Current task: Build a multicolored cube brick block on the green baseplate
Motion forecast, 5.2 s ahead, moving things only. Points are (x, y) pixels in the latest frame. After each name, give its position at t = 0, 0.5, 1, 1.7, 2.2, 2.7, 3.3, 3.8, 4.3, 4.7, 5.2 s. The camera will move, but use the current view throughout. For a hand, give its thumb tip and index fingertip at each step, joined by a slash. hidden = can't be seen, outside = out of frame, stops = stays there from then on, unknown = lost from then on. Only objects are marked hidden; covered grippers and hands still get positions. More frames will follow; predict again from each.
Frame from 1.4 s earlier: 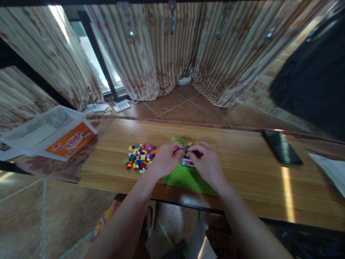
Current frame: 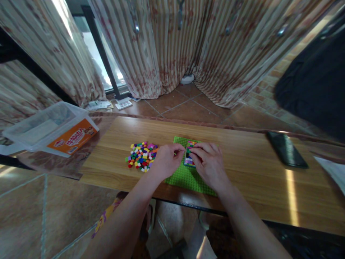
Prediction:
small purple brick: hidden hidden hidden hidden (181, 155) (186, 155) (195, 155) (195, 154) hidden hidden hidden
left hand: (182, 153)/(187, 155) (184, 159)/(187, 159) (185, 160)/(185, 160) (184, 159)/(185, 159) (178, 157)/(184, 156) (185, 155)/(189, 157) (194, 160)/(196, 161) (193, 157)/(196, 161) (192, 158)/(195, 158) (192, 157)/(194, 160) (192, 158)/(195, 156)
right hand: (191, 154)/(187, 151) (190, 156)/(186, 155) (190, 155)/(187, 152) (191, 155)/(185, 155) (200, 148)/(195, 146) (204, 146)/(199, 144) (205, 145)/(200, 143) (205, 145)/(200, 144) (204, 145)/(199, 144) (205, 145)/(199, 144) (208, 144)/(203, 142)

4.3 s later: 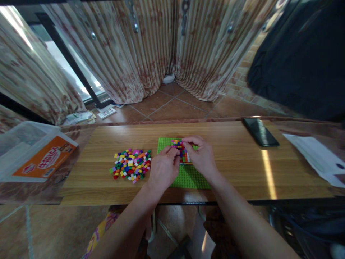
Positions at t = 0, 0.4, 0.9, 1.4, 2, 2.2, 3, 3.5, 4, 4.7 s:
left hand: (177, 157)/(180, 156) (176, 157)/(179, 158) (176, 158)/(179, 155) (178, 162)/(182, 156) (158, 150)/(163, 146) (146, 150)/(147, 153) (173, 152)/(174, 154) (176, 152)/(179, 149) stops
right hand: (185, 143)/(181, 143) (186, 143)/(181, 143) (189, 141)/(184, 140) (186, 140)/(183, 139) (188, 133)/(185, 135) (188, 135)/(186, 135) (189, 137)/(187, 135) (189, 138)/(187, 136) stops

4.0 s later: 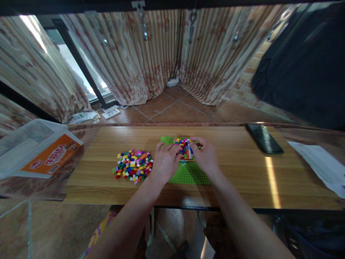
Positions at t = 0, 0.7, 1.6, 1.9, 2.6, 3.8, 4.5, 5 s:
left hand: (180, 155)/(182, 152) (179, 154)/(183, 152) (178, 153)/(182, 147) (178, 153)/(181, 147) (152, 150)/(157, 150) (170, 151)/(173, 152) (177, 153)/(179, 153) (177, 153)/(179, 154)
right hand: (192, 142)/(189, 140) (191, 142)/(188, 141) (182, 148)/(185, 141) (181, 148)/(185, 140) (184, 146)/(185, 141) stops

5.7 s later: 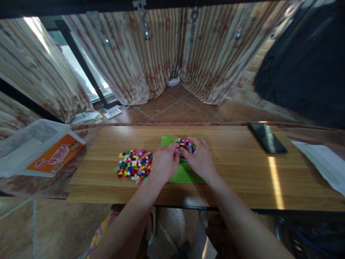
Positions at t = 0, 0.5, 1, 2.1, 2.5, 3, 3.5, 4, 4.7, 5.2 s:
left hand: (176, 154)/(179, 148) (177, 155)/(181, 155) (179, 153)/(180, 154) (177, 152)/(177, 156) (177, 152)/(178, 156) (150, 149)/(155, 148) (146, 157)/(150, 155) (148, 150)/(147, 151) (174, 153)/(176, 155) (174, 152)/(176, 154)

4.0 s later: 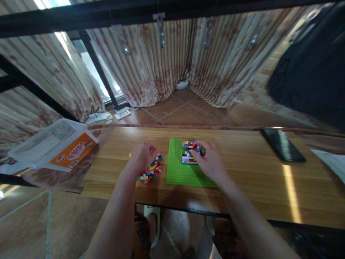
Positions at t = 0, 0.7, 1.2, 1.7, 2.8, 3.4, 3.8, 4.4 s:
left hand: (157, 151)/(155, 152) (183, 156)/(185, 157) (183, 155)/(185, 156) (183, 155)/(183, 154) (183, 164)/(183, 150) (184, 158)/(188, 154) (147, 153)/(151, 150) (152, 156)/(152, 157)
right hand: (192, 150)/(193, 144) (195, 147)/(194, 143) (194, 148)/(194, 142) (188, 152)/(193, 141) (195, 145)/(197, 138) (199, 145)/(201, 142) stops

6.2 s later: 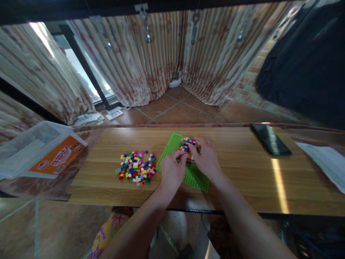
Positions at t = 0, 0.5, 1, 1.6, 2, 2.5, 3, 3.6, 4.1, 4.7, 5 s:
small white brick: hidden hidden hidden hidden hidden hidden hidden hidden (166, 151) (184, 150) (184, 151)

